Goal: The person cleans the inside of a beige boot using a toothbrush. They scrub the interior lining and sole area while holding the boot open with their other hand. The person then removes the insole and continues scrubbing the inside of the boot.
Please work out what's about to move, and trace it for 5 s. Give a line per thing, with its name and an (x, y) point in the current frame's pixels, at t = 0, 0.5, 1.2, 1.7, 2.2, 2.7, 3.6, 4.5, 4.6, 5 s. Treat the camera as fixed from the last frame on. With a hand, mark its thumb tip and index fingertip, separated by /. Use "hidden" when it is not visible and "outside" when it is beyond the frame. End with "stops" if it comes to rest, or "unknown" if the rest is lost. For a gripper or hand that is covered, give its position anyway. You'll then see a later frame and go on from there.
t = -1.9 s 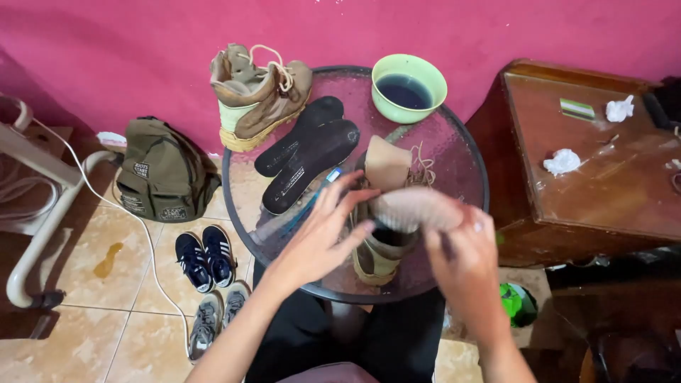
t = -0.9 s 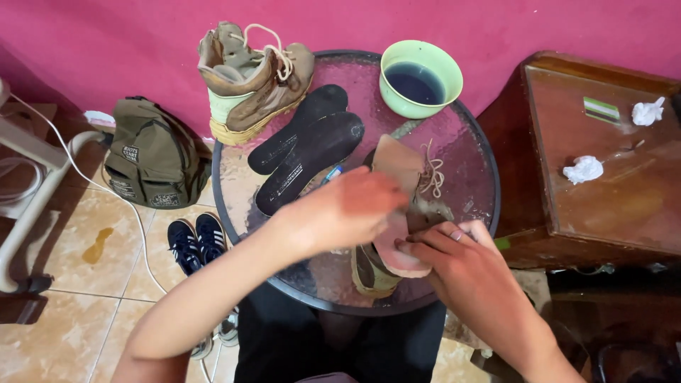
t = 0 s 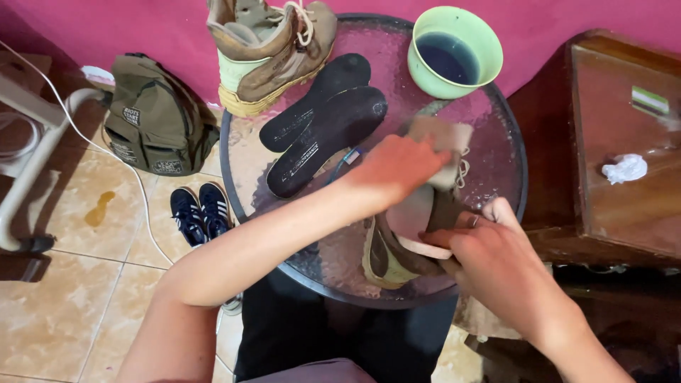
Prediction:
unlaced beige boot: (413, 213) (416, 205) (375, 203) (376, 205) (381, 207) (374, 205) (369, 207) (371, 213) (371, 214) (365, 207)
pale pinkish-white insole: (413, 221) (420, 249) (287, 172) (284, 178) (296, 177) (287, 190) (299, 192) (298, 189) (295, 190) (286, 190)
left hand: (421, 165)/(441, 157) (445, 251)/(422, 235) (355, 206)/(354, 205) (345, 205)/(345, 206) (344, 203)/(366, 199) (354, 232)/(342, 207) (343, 226)/(353, 200) (351, 220)/(358, 225) (346, 221)/(336, 227) (353, 220)/(339, 207)
right hand: (443, 259)/(423, 239) (485, 160)/(488, 148) (456, 216)/(440, 188) (426, 218)/(433, 205) (427, 220)/(436, 214) (418, 220)/(427, 207) (401, 230)/(420, 205) (411, 235)/(418, 220) (411, 235)/(420, 223) (403, 236)/(420, 221)

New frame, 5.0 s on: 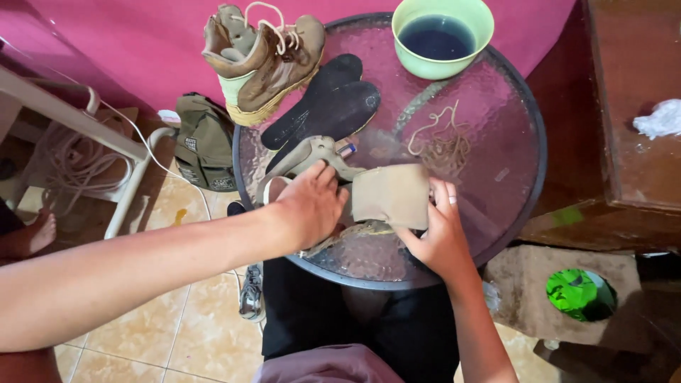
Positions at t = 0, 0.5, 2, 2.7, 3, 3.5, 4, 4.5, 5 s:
unlaced beige boot: (353, 198) (351, 199) (349, 202) (350, 201) (350, 198) (355, 219) (347, 225) (354, 216) (353, 213)
pale pinkish-white insole: (279, 189) (275, 196) (337, 207) (336, 207) (337, 204) (329, 198) (323, 204) (332, 201) (333, 197)
left hand: (346, 212)/(336, 201) (335, 202)/(330, 196) (337, 189)/(338, 193) (327, 188)/(332, 197) (325, 201)/(325, 200) (282, 197)/(269, 179) (296, 195)/(291, 192) (291, 190)/(289, 188) (291, 183)/(289, 180)
right hand: (393, 223)/(407, 206) (377, 234)/(394, 192) (375, 243)/(408, 180) (374, 240)/(406, 183) (375, 241)/(413, 181) (397, 255)/(426, 203) (362, 225)/(335, 209) (360, 214)/(354, 214) (357, 221)/(352, 220)

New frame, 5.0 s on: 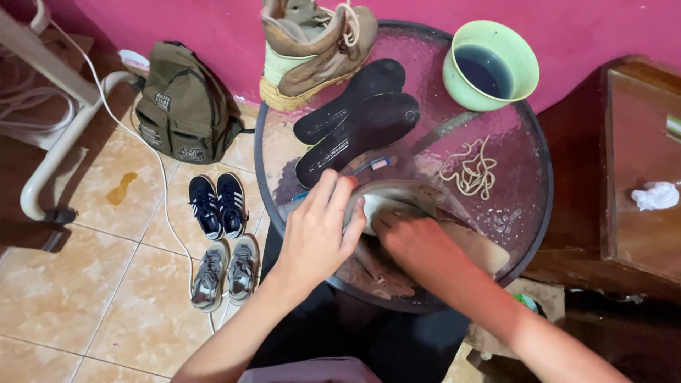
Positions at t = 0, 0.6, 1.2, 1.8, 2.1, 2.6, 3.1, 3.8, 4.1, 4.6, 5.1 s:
unlaced beige boot: (404, 236) (407, 239) (428, 240) (431, 241) (437, 245) (451, 249) (473, 251) (445, 261) (440, 252) (438, 241) (431, 235)
pale pinkish-white insole: (375, 213) (374, 211) (415, 243) (415, 243) (415, 243) (415, 243) (415, 243) (415, 243) hidden hidden hidden
black insole with yellow underside: (359, 134) (359, 134) (359, 134) (361, 130) (363, 125) (379, 118) (378, 155) (386, 202) (384, 220) (394, 224) (370, 211)
left hand: (361, 198)/(356, 193) (364, 201)/(359, 193) (383, 223)/(386, 197) (343, 144)/(321, 133) (342, 141)/(335, 128) (343, 131)/(372, 101) (395, 161)/(401, 152) (334, 216)/(440, 167) (414, 232)/(409, 210) (413, 229)/(426, 219) (415, 244)/(416, 243)
right hand: (391, 240)/(384, 237) (378, 238)/(366, 226) (415, 261)/(424, 247) (477, 280)/(458, 266) (492, 286)/(475, 273) (528, 274)/(518, 259) (523, 256)/(535, 209) (465, 234)/(464, 223) (446, 240)/(449, 235) (439, 245)/(448, 234) (443, 221)/(447, 215)

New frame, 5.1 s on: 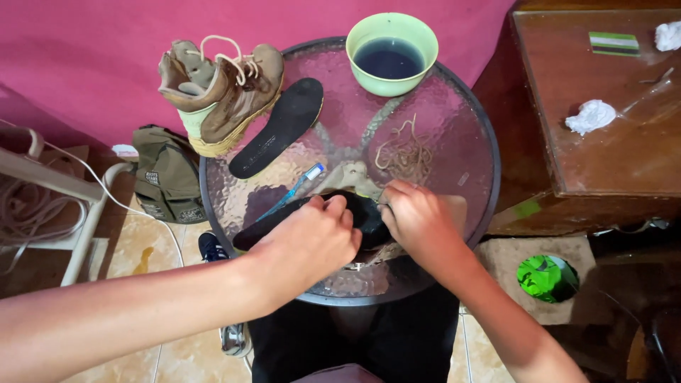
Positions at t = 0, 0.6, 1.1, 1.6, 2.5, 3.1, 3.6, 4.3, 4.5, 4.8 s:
black insole with yellow underside: (314, 218) (325, 217) (323, 221) (329, 217) (317, 211) (315, 211) (318, 209) (314, 211) (322, 199) (317, 203)
left hand: (333, 238)/(336, 236) (350, 242)/(334, 233) (358, 213)/(358, 204) (374, 203)/(379, 199) (376, 216)/(374, 208) (378, 213)/(380, 204) (380, 212)/(377, 210) (388, 208)/(376, 221) (399, 206)/(388, 215) (379, 206)/(379, 212)
right hand: (381, 207)/(383, 200) (379, 213)/(382, 198) (383, 214)/(385, 201) (388, 212)/(390, 200) (405, 250)/(411, 205) (404, 252)/(414, 208) (403, 249)/(415, 208) (400, 254)/(422, 210) stops

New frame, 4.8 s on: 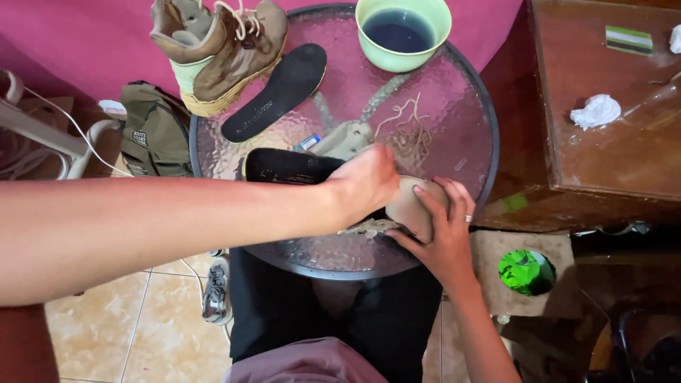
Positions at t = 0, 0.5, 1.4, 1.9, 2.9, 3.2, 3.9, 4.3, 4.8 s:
black insole with yellow underside: (309, 171) (330, 169) (320, 170) (314, 167) (336, 177) (331, 174) (337, 184) stops
left hand: (371, 180)/(371, 187) (404, 170)/(386, 180) (352, 191)/(352, 190) (363, 190)/(357, 198) (378, 217)/(365, 229) (359, 207)/(346, 220) (359, 193)/(357, 183) (347, 194)/(352, 179) (355, 179)/(356, 175)

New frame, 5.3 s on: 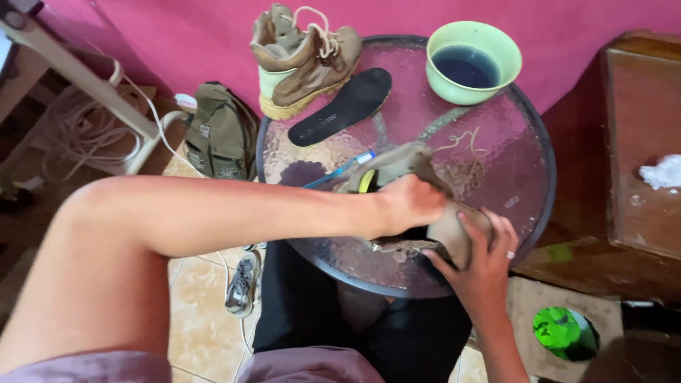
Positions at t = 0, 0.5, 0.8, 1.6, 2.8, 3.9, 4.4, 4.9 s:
black insole with yellow underside: (396, 207) (400, 208) (398, 205) (407, 217) (408, 211) (392, 207) stops
left hand: (421, 207)/(420, 218) (430, 209)/(429, 214) (431, 207)/(430, 211) (395, 208)/(391, 209) (412, 213)/(427, 197) (422, 208)/(417, 201) (419, 212)/(417, 207) (359, 201)/(378, 167)
right hand: (426, 249)/(463, 218) (430, 248)/(468, 219) (429, 251)/(467, 220) (425, 249)/(463, 215) (445, 252)/(492, 219) (440, 245)/(499, 203) (438, 246)/(496, 204) (473, 275)/(483, 219)

